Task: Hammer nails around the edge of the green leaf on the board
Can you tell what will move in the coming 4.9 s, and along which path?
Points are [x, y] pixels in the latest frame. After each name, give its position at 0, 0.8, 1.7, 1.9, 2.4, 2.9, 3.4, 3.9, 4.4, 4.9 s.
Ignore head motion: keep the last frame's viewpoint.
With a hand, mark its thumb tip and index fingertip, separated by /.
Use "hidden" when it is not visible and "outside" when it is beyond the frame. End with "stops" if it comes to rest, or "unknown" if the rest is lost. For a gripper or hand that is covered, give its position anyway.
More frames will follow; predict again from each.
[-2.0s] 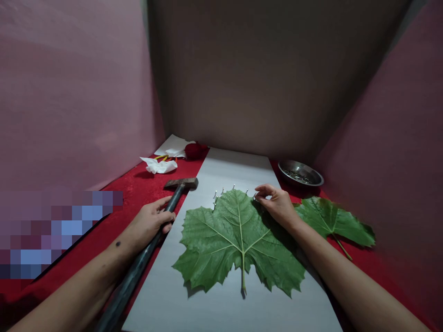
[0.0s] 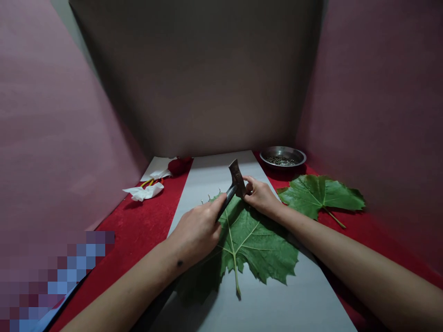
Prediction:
left hand: [215, 223]/[231, 195] [213, 225]/[228, 195] [211, 224]/[223, 193] [214, 222]/[228, 190] [218, 217]/[227, 187] [216, 218]/[225, 188] [213, 225]/[226, 196] [215, 225]/[228, 196] [214, 220]/[225, 192] [215, 215]/[228, 187]
right hand: [244, 194]/[237, 179] [247, 195]/[238, 177] [249, 199]/[240, 179] [246, 199]/[239, 185] [246, 197]/[240, 188] [246, 196]/[240, 177] stops

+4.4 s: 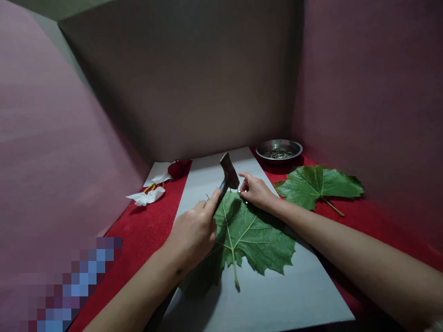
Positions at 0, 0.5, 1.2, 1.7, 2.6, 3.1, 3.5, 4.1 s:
hammer with dark handle: [209, 216] [212, 210] [177, 217] [156, 238] [166, 249] [166, 237] [221, 206] [222, 205]
left hand: [210, 219]/[220, 191] [211, 213]/[223, 186] [186, 209]/[189, 180] [165, 229]/[165, 203] [174, 234]/[174, 210] [176, 226]/[176, 198] [221, 210]/[235, 180] [221, 208]/[235, 182]
right hand: [244, 193]/[237, 175] [244, 194]/[239, 175] [244, 195]/[238, 177] [245, 186]/[238, 177] [247, 192]/[239, 179] [248, 191]/[240, 178] [257, 198]/[249, 197] [257, 211]/[256, 216]

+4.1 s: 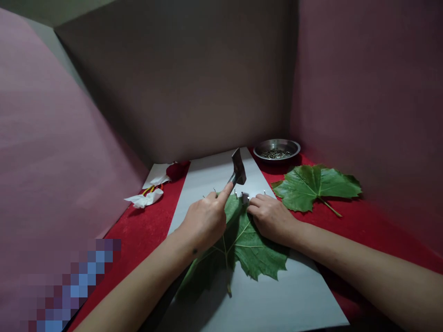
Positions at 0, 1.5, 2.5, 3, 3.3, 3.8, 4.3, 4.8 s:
hammer with dark handle: [217, 207] [212, 207] [217, 206] [217, 208] [210, 208] [212, 208] [214, 206] [197, 216]
left hand: [216, 210]/[231, 183] [213, 212]/[227, 190] [217, 213]/[232, 189] [217, 212]/[230, 189] [212, 211]/[224, 186] [214, 214]/[226, 189] [216, 213]/[228, 188] [202, 217]/[213, 189]
right hand: [253, 212]/[252, 217] [253, 212]/[253, 217] [253, 211]/[253, 217] [253, 212]/[253, 218] [254, 211]/[253, 217] [254, 212]/[254, 218] [254, 212]/[253, 219] [252, 182]/[245, 182]

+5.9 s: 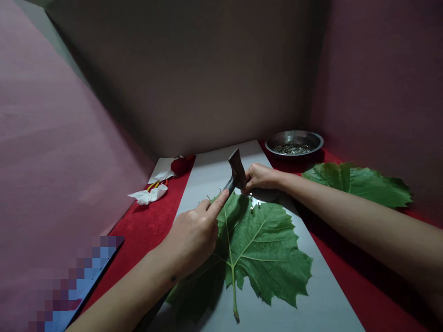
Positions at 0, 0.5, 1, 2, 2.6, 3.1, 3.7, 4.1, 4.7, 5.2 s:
hammer with dark handle: [208, 218] [205, 214] [212, 216] [210, 219] [129, 258] [137, 265] [145, 272] stops
left hand: [209, 220]/[226, 192] [206, 218]/[225, 190] [208, 219]/[225, 190] [207, 219]/[224, 189] [149, 241]/[143, 211] unknown
right hand: [243, 194]/[243, 191] [243, 194]/[242, 190] [243, 193]/[243, 190] [243, 193]/[243, 190] [247, 189]/[244, 189] [255, 251]/[252, 244] [258, 255]/[251, 244] [236, 288]/[224, 258] [242, 268]/[232, 246] [243, 266]/[235, 243]

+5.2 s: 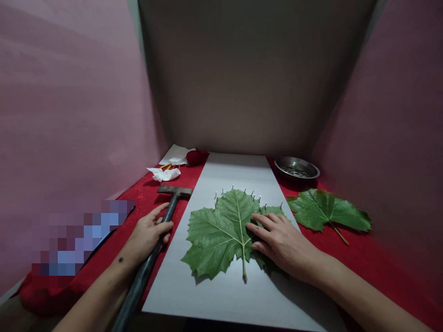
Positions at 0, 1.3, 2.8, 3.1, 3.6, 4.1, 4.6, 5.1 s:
right hand: [253, 244]/[246, 227] [247, 248]/[236, 235] [247, 247]/[237, 229] [250, 243]/[241, 227] [260, 227]/[256, 219] [260, 227]/[255, 221] [249, 252]/[237, 232] [247, 254]/[236, 233]

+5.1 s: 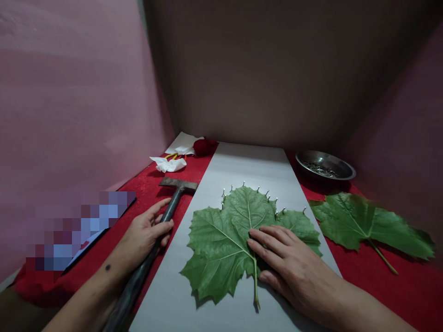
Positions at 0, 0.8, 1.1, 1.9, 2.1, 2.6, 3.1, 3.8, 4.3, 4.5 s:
hammer with dark handle: [161, 232] [159, 233] [162, 231] [159, 234] [160, 234] [160, 234] [160, 234] [196, 210] stops
left hand: [177, 219]/[172, 200] [177, 218]/[172, 201] [176, 218]/[173, 201] [177, 217]/[173, 200] [178, 218]/[174, 200] [177, 218]/[173, 201] [176, 217]/[173, 200] [228, 190]/[230, 191] [257, 190]/[253, 186] [256, 191]/[251, 186]
right hand: [259, 272]/[246, 243] [258, 273]/[245, 241] [258, 272]/[249, 251] [256, 274]/[252, 258] [256, 274]/[252, 259] [257, 275]/[253, 260] [257, 276]/[248, 255] [257, 278]/[246, 253] [257, 275]/[250, 256] [258, 275]/[251, 257]

